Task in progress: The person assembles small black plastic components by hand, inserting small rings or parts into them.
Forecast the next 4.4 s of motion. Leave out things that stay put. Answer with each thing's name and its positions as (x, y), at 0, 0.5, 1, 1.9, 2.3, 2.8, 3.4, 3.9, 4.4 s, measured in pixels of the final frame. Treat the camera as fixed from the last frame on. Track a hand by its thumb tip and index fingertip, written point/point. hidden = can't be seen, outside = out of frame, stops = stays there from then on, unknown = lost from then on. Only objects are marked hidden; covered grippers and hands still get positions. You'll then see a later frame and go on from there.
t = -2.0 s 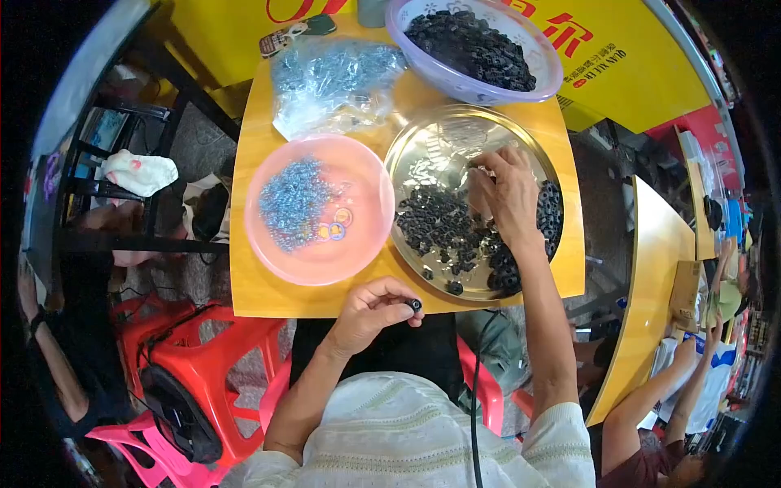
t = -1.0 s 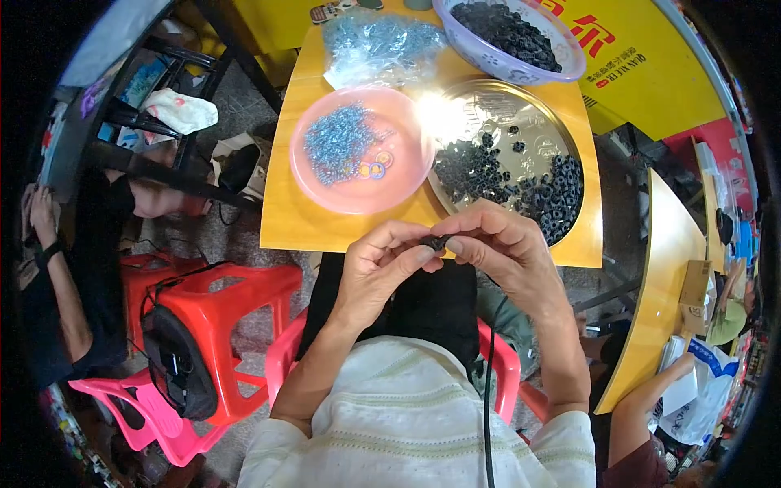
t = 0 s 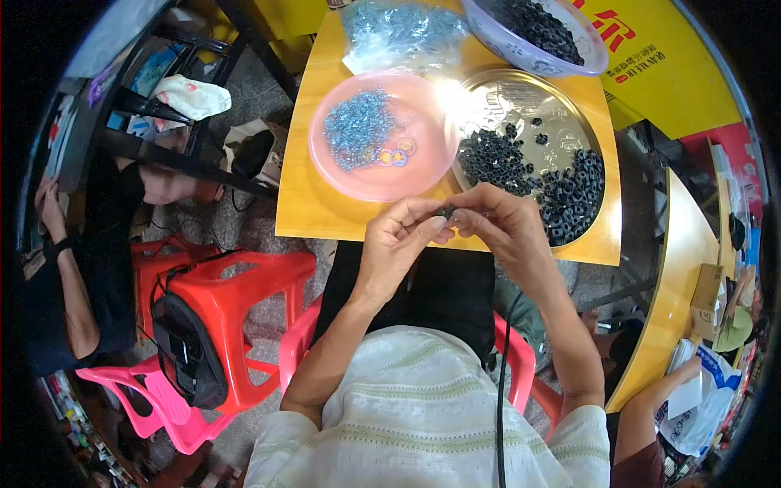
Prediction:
left hand: (439, 220)/(443, 206) (437, 220)/(443, 207) (435, 225)/(440, 217) (437, 217)/(441, 211) (444, 222)/(448, 213) (444, 224)/(449, 217) (440, 212)/(443, 207) (434, 203)/(458, 212) (441, 217)/(462, 229)
right hand: (462, 213)/(458, 208) (468, 209)/(464, 204) (457, 221)/(458, 216) (454, 215)/(458, 208) (464, 215)/(466, 207) (461, 218)/(466, 211) (445, 226)/(456, 202) (453, 228)/(465, 199) (445, 239)/(456, 215)

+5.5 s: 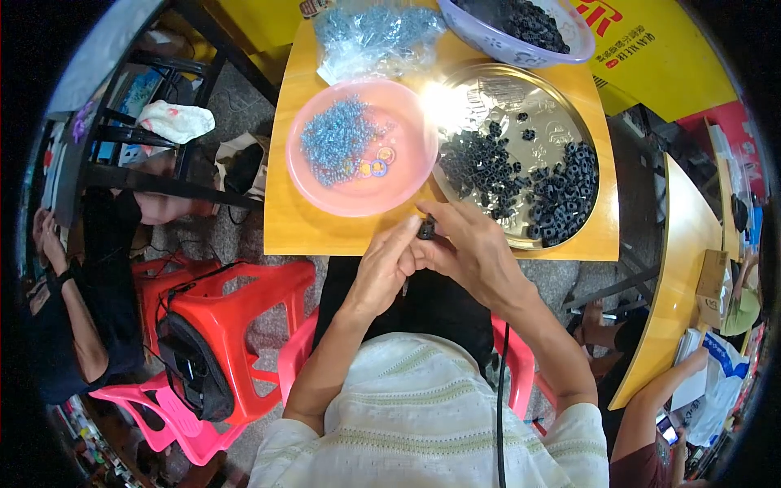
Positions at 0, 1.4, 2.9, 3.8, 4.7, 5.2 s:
black plastic housing: (426, 229) (431, 237) (440, 232) (439, 234) (445, 245) (446, 266)
small black plastic insert: hidden hidden (426, 224) (425, 236) (435, 250) (433, 266)
left hand: (415, 223)/(436, 239) (418, 231)/(441, 247) (419, 231)/(417, 215) (412, 237)/(415, 226) (424, 257)/(427, 250) (421, 265)/(425, 260)
right hand: (427, 249)/(430, 206) (430, 255)/(429, 211) (440, 247)/(437, 230) (451, 242)/(440, 231) (457, 250)/(448, 237) (450, 283)/(454, 252)

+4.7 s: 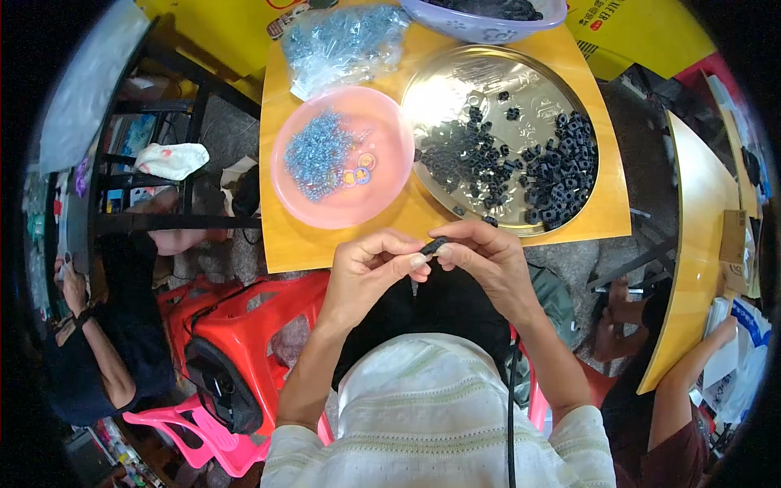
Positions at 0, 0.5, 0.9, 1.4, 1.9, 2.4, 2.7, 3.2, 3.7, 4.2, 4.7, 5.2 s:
black plastic housing: (436, 244) (434, 266) (423, 292) (425, 288) (427, 284) (419, 267) (422, 258) (495, 82) hidden hidden hidden hidden
small black plastic insert: (426, 250) (421, 268) (413, 297) (412, 284) (410, 272) (409, 261) (411, 252) hidden hidden hidden hidden hidden
black plastic housing: (489, 221) (489, 221) (489, 221) (489, 221) (489, 221) (489, 221) (489, 221) (489, 221) (489, 221) (491, 223) (492, 225) (466, 242)
left hand: (415, 259)/(419, 251) (409, 268)/(414, 262) (403, 293)/(427, 272) (412, 296)/(440, 275) (410, 282)/(440, 285) (386, 249)/(433, 259) (390, 236)/(438, 251) (418, 233)/(445, 253) (417, 232)/(444, 251) (414, 226)/(441, 242) (426, 230)/(451, 245) (457, 266)/(462, 239)
right hand: (448, 248)/(438, 235) (440, 284)/(440, 252) (431, 311)/(422, 267) (433, 309)/(425, 265) (434, 305)/(431, 263) (431, 281)/(432, 252) (432, 273)/(432, 243) (496, 97)/(504, 84) (535, 108)/(537, 105) (505, 239)/(489, 217) (506, 228)/(501, 215) (478, 249)/(473, 224)

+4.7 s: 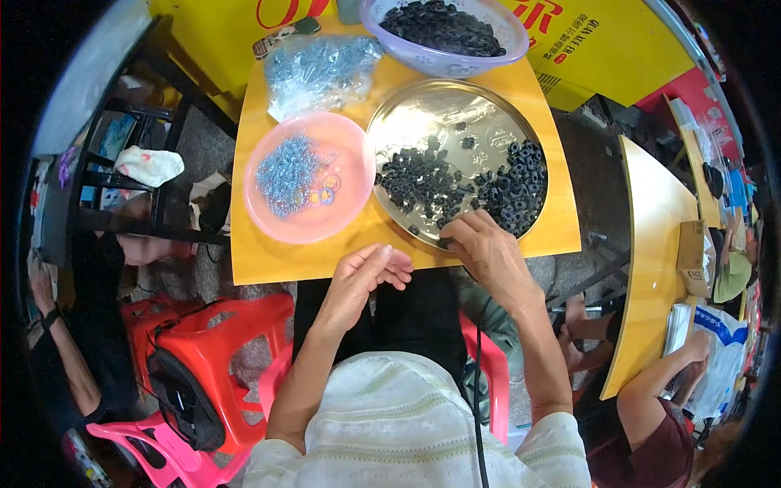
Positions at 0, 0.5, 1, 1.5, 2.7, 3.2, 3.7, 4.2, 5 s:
black plastic housing: (444, 243) (418, 255) (369, 268) (368, 264) (334, 246) (368, 266) (386, 271) (386, 254) (390, 251)
small metal spring: hidden hidden hidden hidden (343, 204) (368, 261) hidden hidden hidden
left hand: (383, 247)/(406, 261) (410, 278)/(415, 254) (367, 277)/(369, 253) (365, 270)/(367, 254) (326, 255)/(329, 241) (362, 278)/(360, 263) (379, 281)/(381, 269) (383, 263)/(387, 250) (386, 261)/(389, 246)
right hand: (457, 246)/(452, 235) (430, 261)/(424, 239) (420, 227)/(401, 222) (372, 186)/(381, 209) (353, 203)/(345, 196) (382, 261)/(375, 246) (401, 272)/(398, 261) (425, 246)/(421, 222) (470, 179)/(464, 167)

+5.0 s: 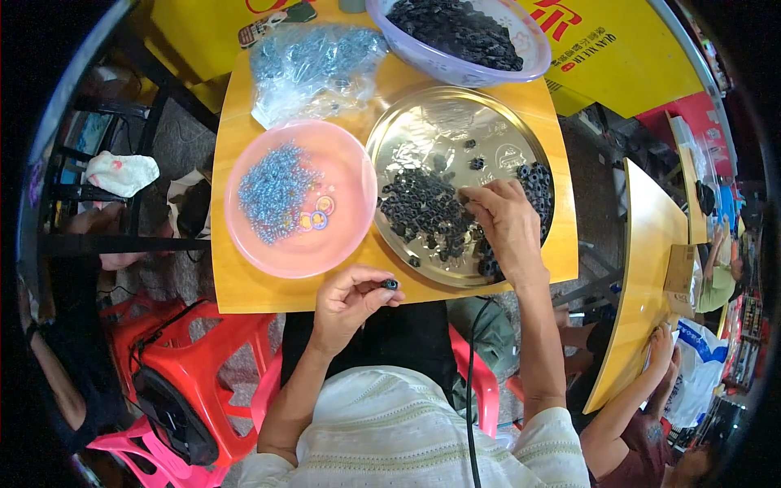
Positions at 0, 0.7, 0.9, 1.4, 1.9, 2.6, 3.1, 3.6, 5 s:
black plastic housing: (389, 284) (392, 297) (393, 311) (402, 318) (402, 316) (405, 306) (412, 306) (420, 306) (406, 318)
small black plastic insert: (463, 198) (445, 277) (444, 298) (423, 323) (415, 319) hidden hidden hidden (417, 321)
left hand: (385, 294)/(389, 278) (388, 306)/(389, 290) (387, 321)/(390, 302) (398, 329)/(396, 307) (398, 329)/(397, 309) (395, 309)/(396, 293) (404, 298)/(409, 295) (399, 295)/(405, 289) (395, 321)/(395, 312)
right hand: (477, 206)/(472, 192) (457, 278)/(452, 266) (459, 299)/(449, 282) (435, 329)/(432, 310) (427, 321)/(421, 306) (420, 320)/(427, 309) (437, 333)/(442, 317) (433, 322)/(435, 305) (433, 328)/(423, 316)

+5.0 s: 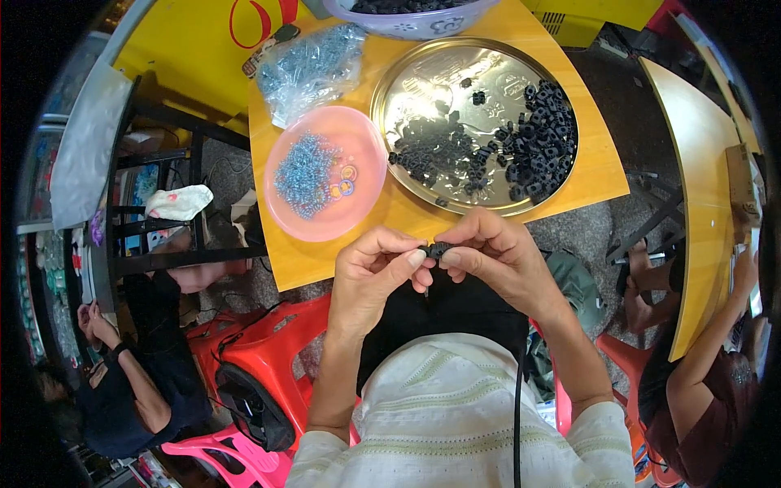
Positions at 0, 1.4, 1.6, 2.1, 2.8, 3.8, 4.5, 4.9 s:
black plastic housing: (426, 250) (428, 286) (428, 242) outside hidden hidden hidden hidden
small black plastic insert: (438, 251) (437, 285) (417, 243) hidden hidden hidden hidden hidden
black plastic housing: hidden hidden hidden hidden hidden (497, 199) (432, 230) (420, 248)
left hand: (416, 255)/(416, 247) (414, 284)/(424, 277) (399, 240)/(417, 239) (412, 228)/(421, 223) (407, 227)/(418, 223) (407, 216)/(416, 213) (429, 245)/(426, 223) (418, 261)/(411, 240)
right hand: (453, 254)/(444, 246) (443, 296)/(435, 282) (443, 246)/(432, 232) (459, 4)/(457, 2) (540, 142)/(543, 127) (501, 187)/(500, 167) (450, 244)/(442, 218) (443, 230)/(435, 204)

